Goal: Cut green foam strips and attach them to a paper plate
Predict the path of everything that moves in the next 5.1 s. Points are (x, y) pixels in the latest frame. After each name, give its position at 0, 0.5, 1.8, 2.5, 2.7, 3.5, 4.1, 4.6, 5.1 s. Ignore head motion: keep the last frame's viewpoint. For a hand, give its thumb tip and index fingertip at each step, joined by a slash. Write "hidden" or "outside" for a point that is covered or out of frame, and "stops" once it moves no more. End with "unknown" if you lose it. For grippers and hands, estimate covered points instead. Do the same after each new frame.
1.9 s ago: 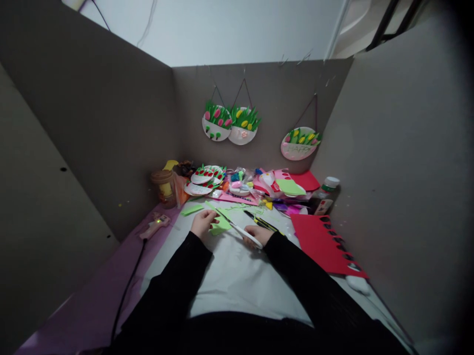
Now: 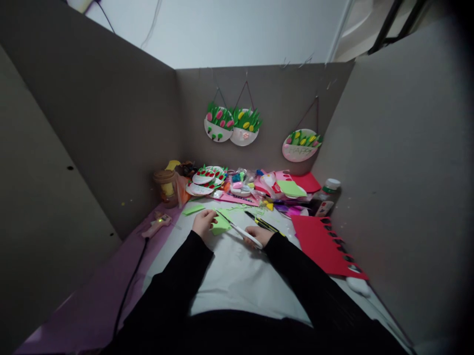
white-handled scissors: (236, 227) (237, 227) (239, 221) (238, 221) (238, 221) (248, 217) (237, 226) stops
light green foam strip: (216, 215) (219, 218) (223, 220) (234, 222) (238, 230) (219, 210) (214, 208) stops
left hand: (217, 212)/(217, 215) (220, 215)/(219, 217) (223, 217)/(221, 221) (235, 222)/(234, 219) (242, 229)/(239, 231) (218, 208)/(217, 214) stops
right hand: (245, 244)/(245, 240) (246, 245)/(246, 240) (246, 231)/(250, 231) (240, 228)/(243, 233) (239, 230)/(241, 236) (247, 223)/(247, 224) (242, 246)/(243, 242) stops

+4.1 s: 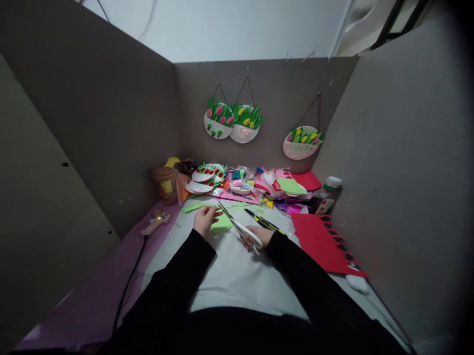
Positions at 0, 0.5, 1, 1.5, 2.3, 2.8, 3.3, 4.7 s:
light green foam strip: (213, 206) (212, 205) (213, 205) (214, 206) (215, 207) (215, 206) (214, 205) (243, 233)
left hand: (217, 206)/(216, 209) (218, 207)/(216, 210) (219, 207)/(217, 212) (218, 207)/(216, 213) (218, 207)/(216, 212) (217, 207)/(217, 212) (217, 207)/(217, 212) (244, 241)/(237, 244)

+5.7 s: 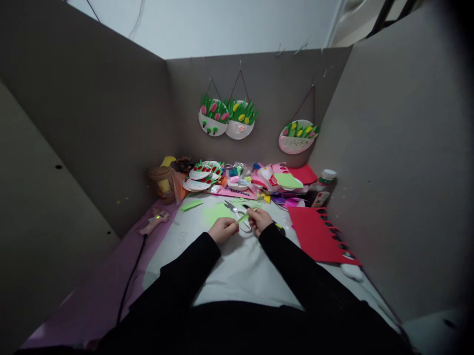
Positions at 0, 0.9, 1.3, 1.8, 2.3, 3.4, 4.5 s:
light green foam strip: (241, 218) (193, 203) stops
light green foam sheet: (218, 214) (218, 214) (220, 210) (215, 201) (229, 210) (226, 213) (225, 215)
left hand: (237, 225)/(238, 234) (189, 203)/(189, 199) (226, 227)/(227, 220) (205, 205)/(207, 208) (223, 224)/(223, 227) (216, 224)/(215, 226) (210, 227)/(213, 231)
right hand: (247, 209)/(252, 215) (247, 212)/(248, 217) (248, 221)/(246, 218) (250, 216)/(250, 213) (236, 222)/(234, 219) (236, 220)/(238, 220) (243, 222)/(243, 226)

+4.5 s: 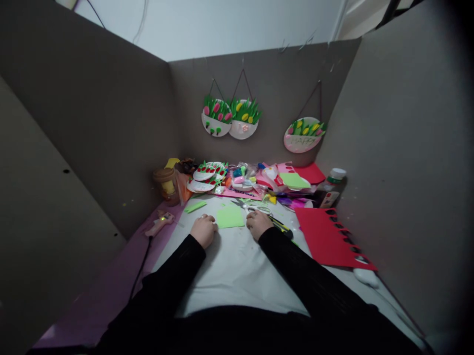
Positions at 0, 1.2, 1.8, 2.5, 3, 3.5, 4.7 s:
black and yellow utility knife: (275, 222) (275, 222) (275, 222) (275, 222) (272, 213) (279, 211) (255, 218)
left hand: (215, 228)/(218, 232) (223, 223)/(224, 227) (220, 225)/(225, 222) (214, 229)/(218, 232) (225, 223)/(227, 225) (220, 220)/(223, 221) (219, 222)/(229, 222)
right hand: (249, 223)/(248, 227) (237, 221)/(237, 222) (240, 222)/(233, 222) (246, 226)/(243, 228) (269, 216)/(270, 211) (283, 217)/(283, 207) (264, 220)/(254, 212)

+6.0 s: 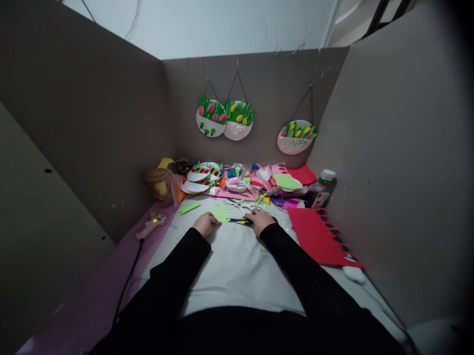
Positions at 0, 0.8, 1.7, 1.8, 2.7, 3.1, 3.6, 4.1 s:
black and yellow utility knife: (248, 222) (244, 224) (242, 225) (242, 224) (241, 225) (237, 228) (241, 223) (246, 216)
left hand: (220, 223)/(220, 224) (212, 224)/(218, 224) (217, 224)/(214, 226) (217, 226)/(215, 226) (217, 225)/(225, 223) (216, 224)/(224, 224) (213, 217)/(217, 213) (222, 218)/(222, 222)
right hand: (254, 225)/(245, 218) (250, 227)/(241, 220) (247, 227)/(237, 220) (249, 227)/(239, 220) (249, 227)/(238, 221) (243, 230)/(233, 225) (248, 227)/(238, 218) (239, 221)/(237, 210)

